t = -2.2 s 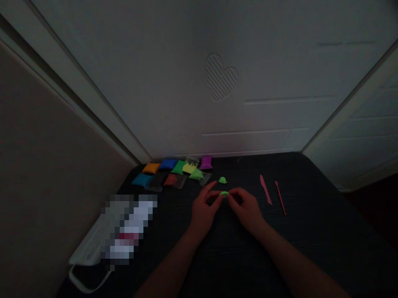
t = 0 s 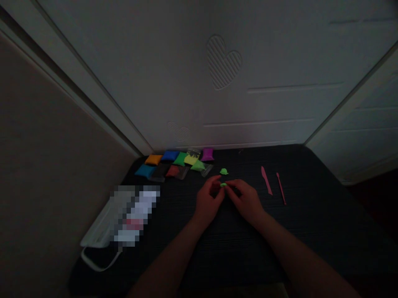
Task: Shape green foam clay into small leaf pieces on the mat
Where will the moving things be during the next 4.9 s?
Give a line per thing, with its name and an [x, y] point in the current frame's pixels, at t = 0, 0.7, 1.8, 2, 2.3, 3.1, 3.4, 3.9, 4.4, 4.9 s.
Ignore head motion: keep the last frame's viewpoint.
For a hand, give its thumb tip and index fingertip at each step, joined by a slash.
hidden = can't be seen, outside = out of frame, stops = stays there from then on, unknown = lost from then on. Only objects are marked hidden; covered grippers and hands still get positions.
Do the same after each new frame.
left hand: [224, 190]/[221, 177] [223, 186]/[218, 177] [224, 188]/[222, 184] [224, 188]/[221, 181] [224, 188]/[220, 180] [223, 188]/[224, 182] [221, 187]/[223, 184] [216, 187]/[217, 186] stops
right hand: [228, 189]/[224, 184] [228, 189]/[225, 185] [228, 187]/[224, 185] [228, 186]/[225, 184] [229, 186]/[226, 181] [228, 187]/[226, 183] [242, 175]/[240, 170] [243, 174]/[240, 171] [230, 206]/[219, 190] [230, 205]/[220, 190]

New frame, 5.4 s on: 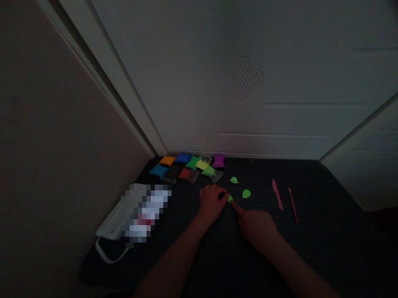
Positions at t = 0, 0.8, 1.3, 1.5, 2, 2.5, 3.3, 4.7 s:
green foam clay leaf piece: [230, 199] [231, 198] [234, 193] [235, 194] [236, 194] [236, 195] [236, 196] [232, 182]
left hand: [228, 195]/[227, 194] [228, 196]/[228, 195] [233, 195]/[233, 192] [234, 196]/[234, 193] [234, 197]/[236, 193] [235, 197]/[237, 193] [235, 198]/[238, 195] [231, 182]/[232, 179]
right hand: [241, 217]/[231, 201] [240, 210]/[232, 201] [241, 198]/[238, 194] [242, 198]/[238, 197] [241, 199]/[237, 195] [242, 199]/[237, 195] [241, 200]/[236, 196] [262, 182]/[250, 182]

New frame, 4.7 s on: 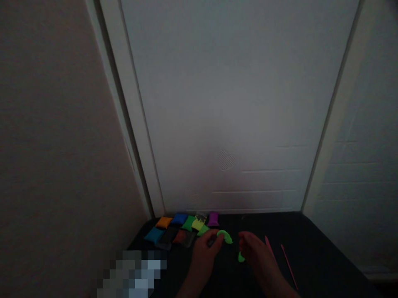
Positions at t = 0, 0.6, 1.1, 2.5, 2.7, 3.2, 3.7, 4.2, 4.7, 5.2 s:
green foam clay leaf piece: [224, 235] [233, 216] [232, 213] [235, 222] stops
left hand: [222, 234]/[224, 233] [225, 223]/[231, 211] [225, 223]/[232, 213] [234, 226]/[235, 223] [232, 225]/[234, 222] [231, 224]/[232, 224] [231, 223]/[231, 223] [234, 228]/[234, 225] [236, 230]/[235, 227] [232, 233]/[230, 220]
right hand: [246, 233]/[238, 234] [248, 229]/[247, 212] [234, 218]/[231, 220] [238, 227]/[237, 227] [238, 227]/[237, 228] [238, 229]/[236, 229] [237, 235]/[235, 231] [240, 231]/[238, 231] [244, 230]/[240, 229] [242, 237]/[236, 222]

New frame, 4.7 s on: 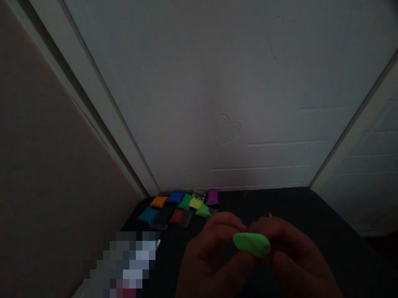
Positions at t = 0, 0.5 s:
left hand: [253, 255]/[252, 249] [248, 265]/[240, 230]

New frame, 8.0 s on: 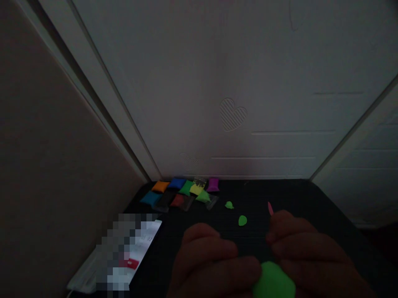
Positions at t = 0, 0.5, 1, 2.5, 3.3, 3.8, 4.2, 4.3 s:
green foam clay leaf piece: [274, 281] [259, 241] [254, 226] [246, 209] [248, 209] [251, 212] [257, 213] [256, 214]
right hand: [299, 291]/[288, 275] [264, 252]/[264, 239] [263, 236]/[262, 218] [252, 224]/[251, 222] [249, 218]/[245, 200] [252, 220]/[245, 206] [253, 219]/[248, 208] [254, 219]/[249, 207]

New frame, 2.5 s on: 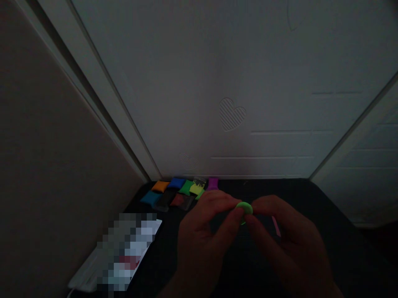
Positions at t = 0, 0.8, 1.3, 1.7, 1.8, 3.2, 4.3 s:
green foam clay leaf piece: [244, 208] [246, 207] [249, 211] [254, 212] [253, 212] [261, 209] [253, 224]
left hand: [237, 214]/[243, 207] [237, 220]/[248, 203] [233, 221]/[238, 198] [236, 223]/[243, 206] [239, 224]/[245, 206] [241, 223]/[247, 205] [258, 250]/[256, 215]
right hand: [250, 223]/[249, 220] [247, 217]/[243, 199] [250, 218]/[244, 205] [251, 218]/[245, 207] [252, 218]/[247, 206] [255, 215]/[253, 207] [251, 227]/[243, 223]

